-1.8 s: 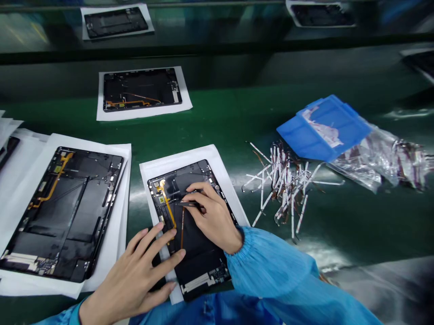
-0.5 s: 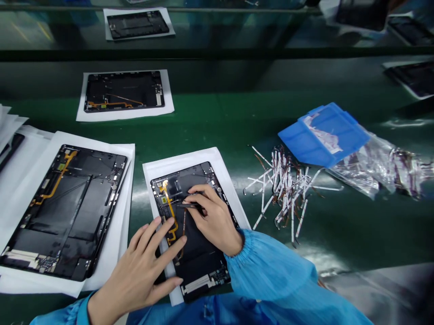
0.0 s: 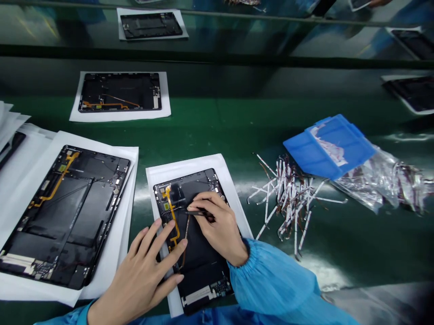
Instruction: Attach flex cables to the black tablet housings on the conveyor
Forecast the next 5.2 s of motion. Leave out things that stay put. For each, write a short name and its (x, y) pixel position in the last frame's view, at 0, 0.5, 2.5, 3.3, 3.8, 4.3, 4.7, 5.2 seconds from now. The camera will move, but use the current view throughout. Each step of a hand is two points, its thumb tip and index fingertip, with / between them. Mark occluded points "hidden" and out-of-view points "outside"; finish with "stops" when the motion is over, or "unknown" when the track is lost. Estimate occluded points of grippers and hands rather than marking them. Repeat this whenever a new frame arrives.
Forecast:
black tweezers: (199, 213) (194, 213) hidden (373, 323) (378, 317) (273, 234) (299, 230) (303, 252)
black tablet housing on white sheet: (120, 92) (120, 92) (84, 95) (227, 280) (222, 265) (218, 256) (211, 173) (133, 79)
left hand: (182, 273)/(187, 242) (182, 271)/(186, 241) (186, 235)/(183, 220) (135, 223)/(175, 203) unknown
right hand: (197, 207)/(188, 208) (195, 207)/(186, 207) (105, 79)/(115, 80) (293, 278)/(308, 300) (312, 279)/(303, 270) (245, 234)/(242, 206) (273, 219)/(267, 203) (282, 241)/(272, 240)

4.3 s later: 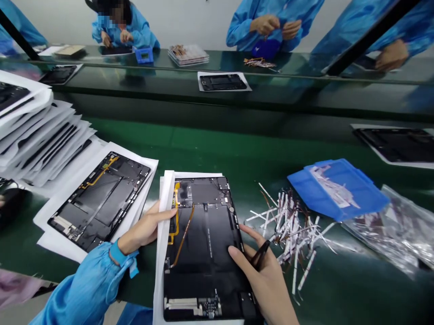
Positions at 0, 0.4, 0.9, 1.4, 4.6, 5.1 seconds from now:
black tweezers: (260, 254) (282, 252) (291, 281) (201, 219) hidden (324, 228)
black tablet housing on white sheet: (202, 248) (204, 182) (166, 114) (117, 117) stops
left hand: (181, 208)/(181, 199) (178, 160)/(174, 148) (161, 103)/(158, 103) (169, 158)/(170, 145) unknown
right hand: (233, 245)/(238, 225) (259, 236)/(259, 223) (270, 264)/(263, 263) (204, 226)/(199, 216) unknown

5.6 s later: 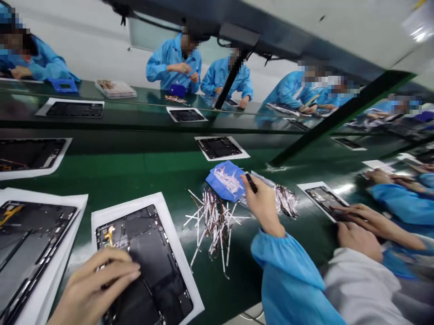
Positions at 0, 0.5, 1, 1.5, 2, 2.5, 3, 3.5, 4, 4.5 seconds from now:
black tweezers: (251, 183) (175, 289) (172, 289) (171, 289) (170, 289) (170, 289) (170, 289) (172, 309) (152, 270) (169, 239)
left hand: (133, 264)/(139, 263) (147, 241)/(144, 241) (140, 246)/(137, 251) (142, 238)/(138, 244) (142, 238)/(138, 243) (142, 237)/(138, 243) (142, 238)/(138, 243) (142, 237)/(145, 227) (125, 232)/(136, 218) (148, 309)/(153, 275)
right hand: (242, 177)/(238, 178) (181, 269)/(164, 262) (186, 273)/(161, 259) (185, 271)/(159, 259) (184, 272)/(159, 257) (184, 273)/(158, 257) (185, 274)/(158, 256) (168, 278)/(157, 265) (164, 254)/(137, 245) (161, 232)/(150, 229)

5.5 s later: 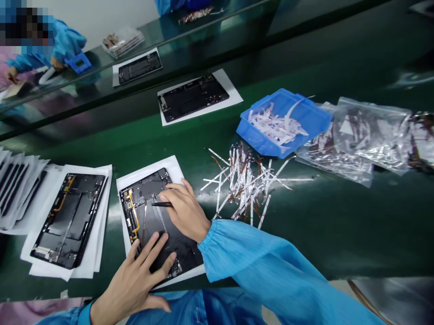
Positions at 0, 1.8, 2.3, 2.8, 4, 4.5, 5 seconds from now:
black tweezers: (163, 204) (188, 188) (183, 192) (181, 191) (231, 184) (222, 180) (219, 177)
black tablet housing on white sheet: (159, 226) hidden (78, 136) stops
black tablet housing on white sheet: (194, 97) (194, 97) (158, 105) (152, 105) (154, 221) stops
right hand: (165, 199)/(157, 201) (184, 177)/(173, 179) (179, 182)/(169, 186) (177, 186)/(167, 187) (220, 188)/(217, 184) (217, 181)/(224, 186) (219, 181)/(224, 190)

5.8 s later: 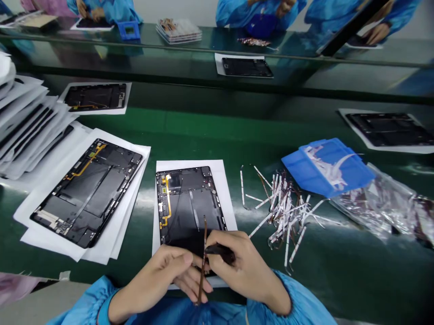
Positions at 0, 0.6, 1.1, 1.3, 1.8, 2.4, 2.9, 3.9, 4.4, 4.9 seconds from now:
black tweezers: (220, 252) (220, 251) (221, 254) (223, 248) (225, 247) (196, 235) (195, 235) (194, 235) (195, 236) (205, 244)
thin copper flex cable with white backing: (203, 262) (182, 226) (186, 226) (200, 226) (203, 228) (182, 218) (183, 216) (180, 215) (180, 215) (141, 267)
left hand: (198, 256)/(208, 276) (188, 237)/(189, 243) (188, 243)/(193, 245) (193, 263)/(194, 252) (188, 262)/(195, 254) (157, 238)/(159, 242) (157, 237)/(158, 241) (157, 238)/(159, 241) (158, 239)/(159, 241) (152, 247)/(164, 234)
right hand: (208, 250)/(209, 262) (202, 248)/(199, 255) (195, 254)/(200, 255) (202, 248)/(205, 246) (203, 247)/(209, 245) (176, 232)/(182, 234) (174, 230)/(180, 234) (173, 231)/(178, 234) (172, 231)/(178, 235) (175, 233)/(182, 235)

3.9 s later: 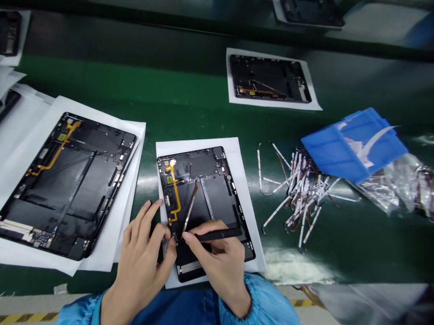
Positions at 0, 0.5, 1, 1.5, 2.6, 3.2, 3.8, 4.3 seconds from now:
black tweezers: (214, 235) (215, 235) (241, 256) (208, 213) (190, 248) (218, 269) (205, 278) hidden
thin copper flex cable with white backing: (191, 209) (190, 208) (152, 274) (158, 276) (166, 267) (191, 273) (185, 277) hidden
left hand: (166, 237)/(168, 240) (167, 238)/(169, 240) (161, 247)/(174, 232) (146, 318)/(163, 282) (160, 272)/(160, 277) (185, 263)/(189, 264) (175, 272)/(186, 259) (180, 281)/(214, 273)
right hand: (187, 231)/(194, 235) (186, 232)/(194, 235) (194, 240)/(207, 245) (185, 211)/(192, 209) (179, 243)/(179, 236) (194, 264)/(192, 266) (196, 263)/(189, 272) unknown

